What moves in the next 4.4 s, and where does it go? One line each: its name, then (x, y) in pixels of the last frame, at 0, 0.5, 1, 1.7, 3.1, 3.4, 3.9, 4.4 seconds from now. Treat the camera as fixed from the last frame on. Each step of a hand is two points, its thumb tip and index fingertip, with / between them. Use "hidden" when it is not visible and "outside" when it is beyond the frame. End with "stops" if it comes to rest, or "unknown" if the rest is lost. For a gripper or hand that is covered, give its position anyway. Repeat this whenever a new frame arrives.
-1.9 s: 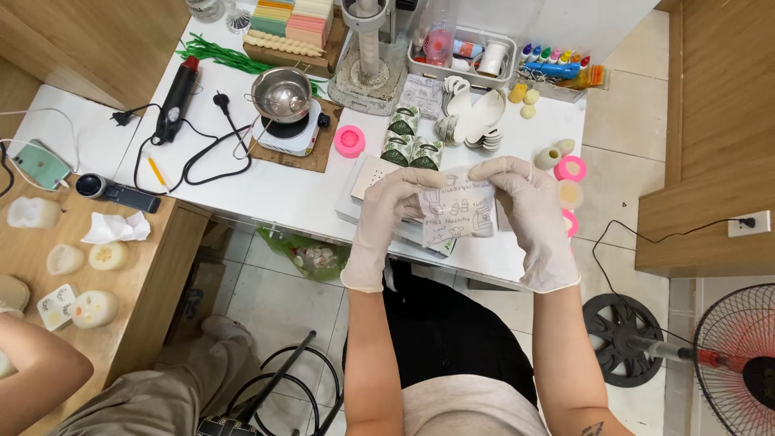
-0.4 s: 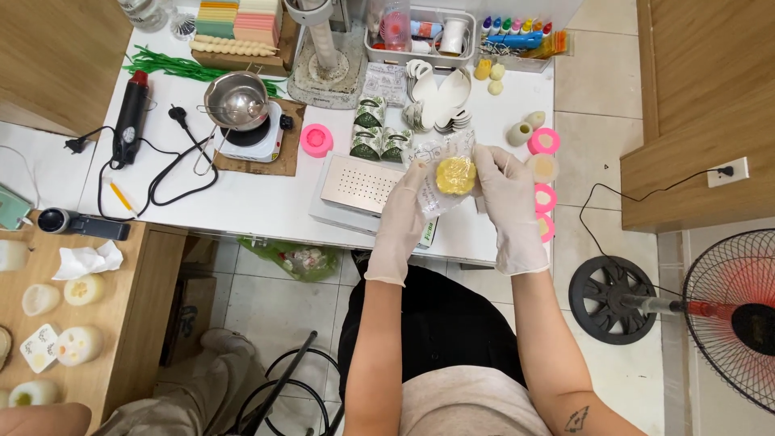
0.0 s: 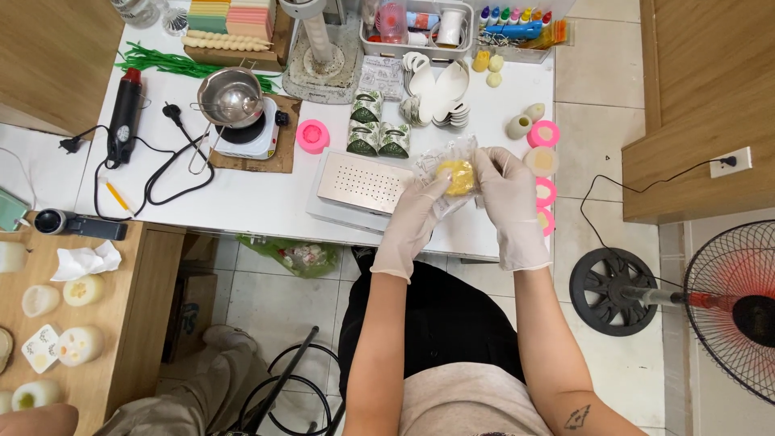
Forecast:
bagged yellow flower-shaped candle: (452, 178) (457, 198) (417, 191) (325, 257) (391, 177) (379, 183) (372, 184) (374, 187)
green leaf-patterned folding gift box: (436, 90) (436, 90) (436, 90) (433, 90) (352, 191) (360, 192) (350, 180) (352, 185)
left hand: (446, 175)/(454, 167) (453, 193)/(423, 179) (396, 188)/(405, 180) (302, 260)/(311, 250) (362, 204)/(352, 187) (385, 241)/(373, 222) (377, 237)/(371, 222) (381, 242)/(375, 225)
right hand: (476, 152)/(469, 161) (466, 192)/(458, 186) (457, 157)/(445, 166) (448, 76)/(444, 78) (403, 169)/(402, 152) (378, 178)/(386, 160) (372, 195)/(361, 167) (371, 212)/(365, 180)

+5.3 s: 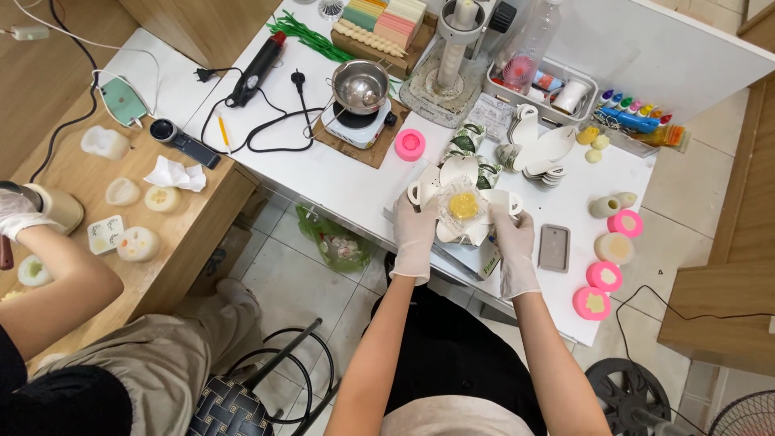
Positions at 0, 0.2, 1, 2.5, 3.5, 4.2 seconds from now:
left hand: (437, 201)/(417, 190) (435, 194)/(418, 182) (453, 214)/(448, 174) (477, 215)/(472, 182) (456, 196)/(457, 191) (439, 199)/(416, 167)
right hand: (496, 208)/(508, 210) (498, 205)/(511, 211) (481, 210)/(488, 190) (475, 209)/(478, 207) (476, 208)/(486, 180) (469, 203)/(468, 191)

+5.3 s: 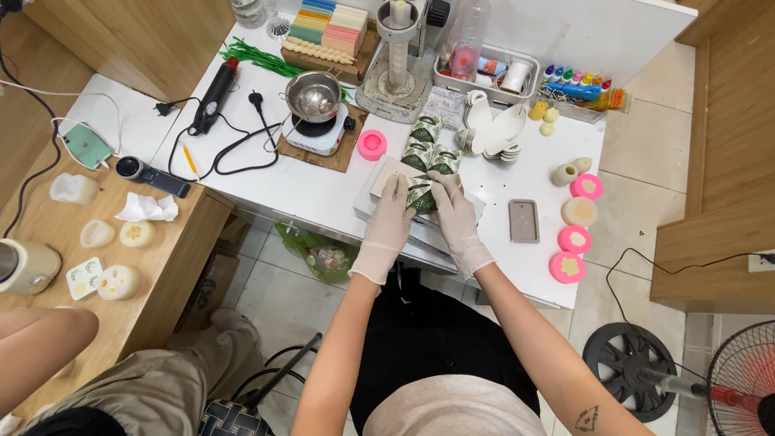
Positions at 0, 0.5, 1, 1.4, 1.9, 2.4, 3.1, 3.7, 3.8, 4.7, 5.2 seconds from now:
green leaf-patterned folding gift box: (420, 195) (420, 193) (414, 195) (423, 198) (433, 205) (440, 203) (442, 202) (484, 182) (480, 181) (482, 166) (482, 166)
left hand: (412, 212)/(402, 175) (414, 214)/(400, 173) (396, 223)/(375, 199) (426, 258)/(392, 232) (428, 221)/(406, 192) (432, 220)/(417, 186) (420, 243)/(393, 214) (360, 292)/(340, 271) (363, 289)/(344, 269) (372, 269)/(357, 248) (383, 214)/(365, 182)
right hand: (436, 186)/(429, 176) (439, 186)/(439, 176) (427, 182)/(417, 173) (444, 174)/(434, 159) (450, 202)/(444, 184) (451, 193)/(450, 183) (452, 204)/(449, 192) (493, 184)/(494, 180) (489, 183)/(490, 178) (476, 138)/(474, 125) (462, 139)/(459, 137)

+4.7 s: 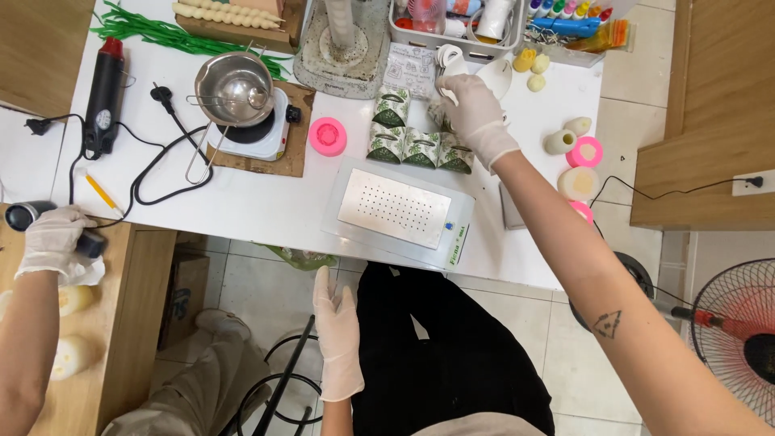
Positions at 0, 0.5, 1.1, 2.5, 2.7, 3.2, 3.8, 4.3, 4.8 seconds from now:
printed translucent plastic bag: (411, 71) (411, 71) (404, 73) (461, 190) (496, 287) (492, 297) (507, 336) (481, 272) (474, 266)
left hand: (345, 289)/(323, 266) (344, 249)/(312, 218) (368, 248)/(337, 216) (433, 202)/(436, 178) (466, 256)/(467, 238) (458, 240)/(453, 202) (481, 266)/(475, 213) (465, 234)/(416, 208) (469, 226)/(416, 173)
right hand: (444, 103)/(439, 85) (426, 95)/(421, 92) (421, 59)/(422, 56) (488, 213)/(492, 178) (515, 235)/(542, 159) (511, 243)/(540, 224) (498, 261)/(505, 239) (517, 214)/(505, 207) (494, 239)/(488, 226)

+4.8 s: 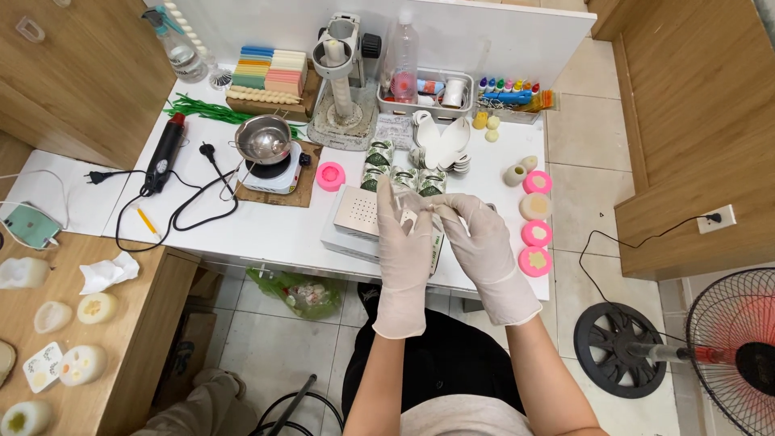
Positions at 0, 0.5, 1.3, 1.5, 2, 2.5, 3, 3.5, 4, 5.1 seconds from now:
printed translucent plastic bag: (415, 208) (403, 216) (378, 212) (378, 214) (386, 214) (397, 218) (419, 204) (448, 175) (467, 174) (432, 166)
left hand: (427, 212)/(386, 177) (415, 217)/(370, 193) (397, 228)/(380, 206) (390, 220)/(338, 187) (387, 221)/(358, 175) (396, 234)/(369, 180) (418, 219)/(391, 163) (445, 175)/(419, 147) (471, 189)/(437, 169) (414, 151)/(426, 156)
right hand: (441, 209)/(435, 201) (433, 223)/(429, 210) (407, 246)/(400, 231) (414, 232)/(416, 221) (398, 235)/(411, 209) (425, 226)/(429, 212) (443, 210)/(447, 195) (465, 190)/(475, 170) (482, 174)/(480, 165) (481, 140)/(484, 129)

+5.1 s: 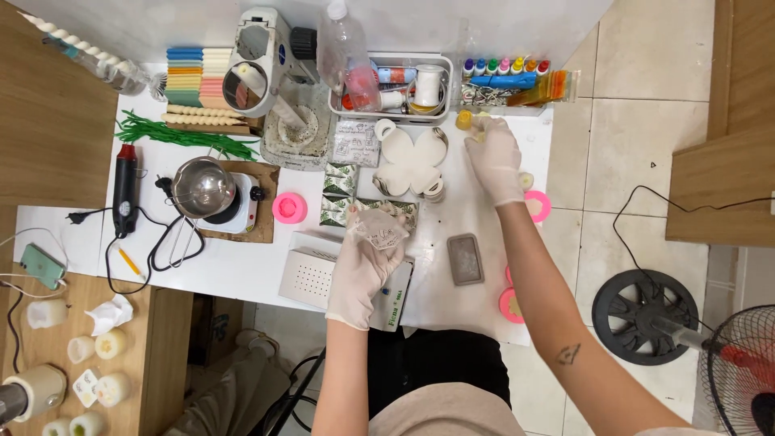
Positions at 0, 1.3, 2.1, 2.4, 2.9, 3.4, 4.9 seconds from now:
printed translucent plastic bag: (381, 226) (323, 229) (307, 248) (301, 260) (294, 263) (307, 252) (344, 284)
small yellow candle: (466, 121) (319, 249) (289, 235) (287, 245) (275, 255) (293, 244) hidden
left hand: (356, 213)/(375, 209) (289, 216)/(309, 201) (274, 224)/(298, 181) (267, 232)/(296, 182) (253, 252)/(290, 186) (272, 233)/(313, 196) (312, 261)/(310, 225)
right hand: (464, 142)/(471, 122) (328, 264)/(333, 236) (315, 279)/(301, 260) (311, 288)/(296, 263) (304, 280)/(289, 251) (337, 291)/(335, 269) (379, 259)/(377, 245)

